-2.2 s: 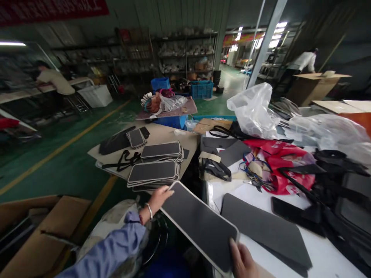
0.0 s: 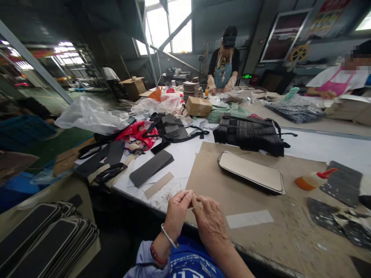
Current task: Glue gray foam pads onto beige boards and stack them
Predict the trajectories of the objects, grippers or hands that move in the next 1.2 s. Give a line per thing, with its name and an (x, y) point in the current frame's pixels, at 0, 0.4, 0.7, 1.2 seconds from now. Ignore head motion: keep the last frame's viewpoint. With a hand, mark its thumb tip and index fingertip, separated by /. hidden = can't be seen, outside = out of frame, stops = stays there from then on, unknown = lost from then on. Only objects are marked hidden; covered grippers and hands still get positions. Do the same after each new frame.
left hand: (195, 194)/(196, 196) (193, 197)/(192, 206) (193, 194)/(193, 201) (190, 181)/(189, 188)
right hand: (198, 208)/(191, 195) (199, 214)/(192, 202) (199, 209)/(192, 198) (190, 194)/(186, 185)

